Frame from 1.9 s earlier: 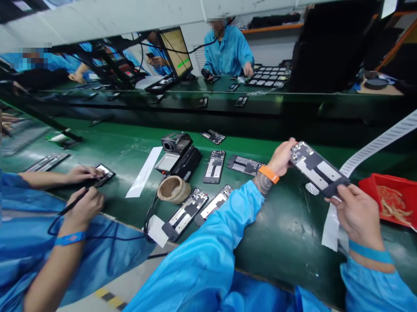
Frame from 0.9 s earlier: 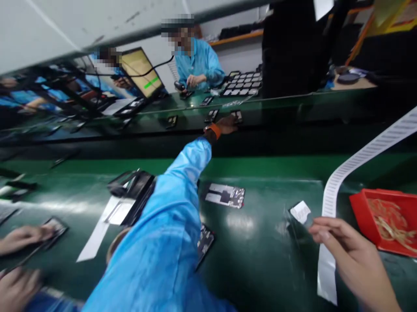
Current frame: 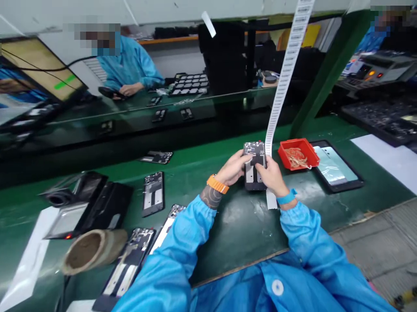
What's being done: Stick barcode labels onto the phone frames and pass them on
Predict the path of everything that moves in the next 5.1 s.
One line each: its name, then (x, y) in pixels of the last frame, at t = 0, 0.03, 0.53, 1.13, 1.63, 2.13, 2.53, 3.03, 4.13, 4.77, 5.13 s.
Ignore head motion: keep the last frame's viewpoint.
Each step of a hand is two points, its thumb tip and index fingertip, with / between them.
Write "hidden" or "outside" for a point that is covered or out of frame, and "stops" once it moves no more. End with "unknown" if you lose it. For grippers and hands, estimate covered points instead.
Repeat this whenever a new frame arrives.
black phone frame with silver plate: (255, 166) (255, 165) (249, 166) (243, 166) (242, 168) (244, 170) (244, 169) (250, 172) (241, 164) (232, 161) (225, 161)

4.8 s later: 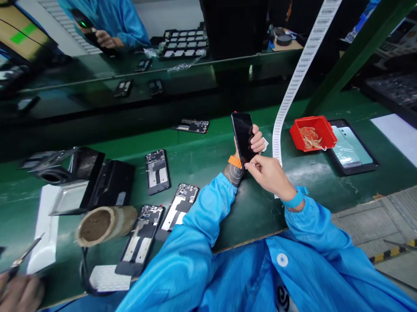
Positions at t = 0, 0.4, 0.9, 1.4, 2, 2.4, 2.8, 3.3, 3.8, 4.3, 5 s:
black phone frame with silver plate: (244, 140) (234, 140) (249, 119) (229, 94) (181, 75) stops
black phone frame with silver plate: (193, 126) (193, 126) (193, 126) (193, 126) (193, 126) (267, 122) (285, 141) (269, 142) (266, 141) stops
left hand: (248, 129)/(253, 132) (227, 127)/(241, 130) (234, 119)/(232, 117) (219, 98)/(219, 99) (202, 123)/(208, 109) (263, 134)/(255, 117) (282, 150)/(280, 130) (268, 130)/(269, 129) (270, 146)/(270, 132) (263, 128)/(268, 132) (272, 129)/(272, 134)
right hand: (245, 163)/(252, 171) (254, 160)/(259, 147) (272, 133)/(272, 128) (269, 136)/(269, 132) (266, 145)/(262, 147) (272, 138)/(274, 128) (282, 134)/(283, 126) (280, 137)/(282, 131) (274, 141)/(275, 135) (272, 144)/(273, 146) (273, 142)/(274, 142)

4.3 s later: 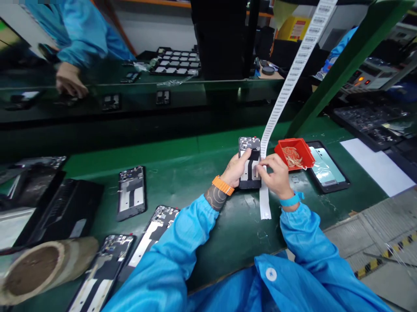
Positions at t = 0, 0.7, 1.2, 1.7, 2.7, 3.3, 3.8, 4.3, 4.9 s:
black phone frame with silver plate: (250, 162) (250, 163) (256, 165) (253, 165) (246, 164) (252, 173) (240, 163) (227, 153) (218, 156)
left hand: (251, 148)/(255, 152) (259, 151)/(259, 154) (259, 150)/(266, 156) (244, 145)/(260, 162) (242, 142)/(257, 155) (250, 151)/(263, 166) unknown
right hand: (259, 164)/(259, 166) (260, 162)/(261, 163) (262, 162)/(263, 163) (257, 165)/(256, 167) (304, 148)/(303, 154) (264, 179)/(261, 174) (263, 182)/(260, 182) (247, 168)/(249, 173) (226, 176)/(228, 182)

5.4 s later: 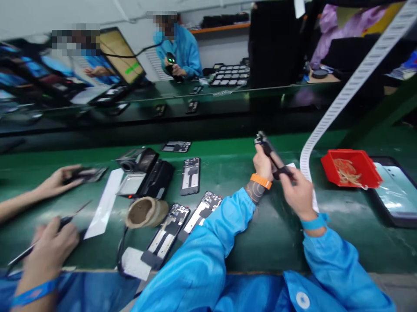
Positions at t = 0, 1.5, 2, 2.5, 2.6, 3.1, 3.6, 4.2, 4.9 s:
black phone frame with silver plate: (274, 157) (232, 106) stops
black phone frame with silver plate: (177, 146) (191, 146) (254, 139) (294, 158) (291, 156) (294, 162) (299, 166) (290, 168) (305, 181)
left hand: (256, 142)/(269, 149) (198, 132)/(195, 133) (251, 148)/(252, 135) (273, 142)/(296, 151) (272, 140)/(295, 151) (283, 147)/(291, 153) (293, 165)/(296, 156) (282, 154)/(297, 158) (301, 160)/(311, 176)
right hand: (282, 175)/(283, 167) (308, 172)/(306, 170) (311, 185)/(308, 183) (290, 172)/(292, 159) (288, 173)/(291, 157) (291, 168)/(293, 158) (296, 164)/(300, 176) (321, 193)/(316, 190) (315, 186)/(309, 184)

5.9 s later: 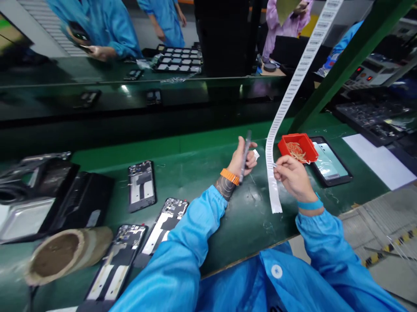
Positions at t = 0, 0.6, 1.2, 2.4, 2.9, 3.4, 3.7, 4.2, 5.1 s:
black phone frame with silver plate: (248, 165) (235, 158) (231, 153) (240, 130) (212, 113) (183, 94) stops
black phone frame with silver plate: (141, 185) (141, 185) (141, 185) (141, 185) (141, 185) (141, 185) (146, 188) (250, 149) (255, 163)
right hand: (273, 169)/(277, 168) (228, 178)/(238, 182) (243, 168)/(248, 170) (270, 151)/(267, 152) (254, 160)/(251, 164) (255, 166)/(255, 166) (254, 169)/(253, 168) (258, 159)/(256, 147) (277, 166)/(272, 162)

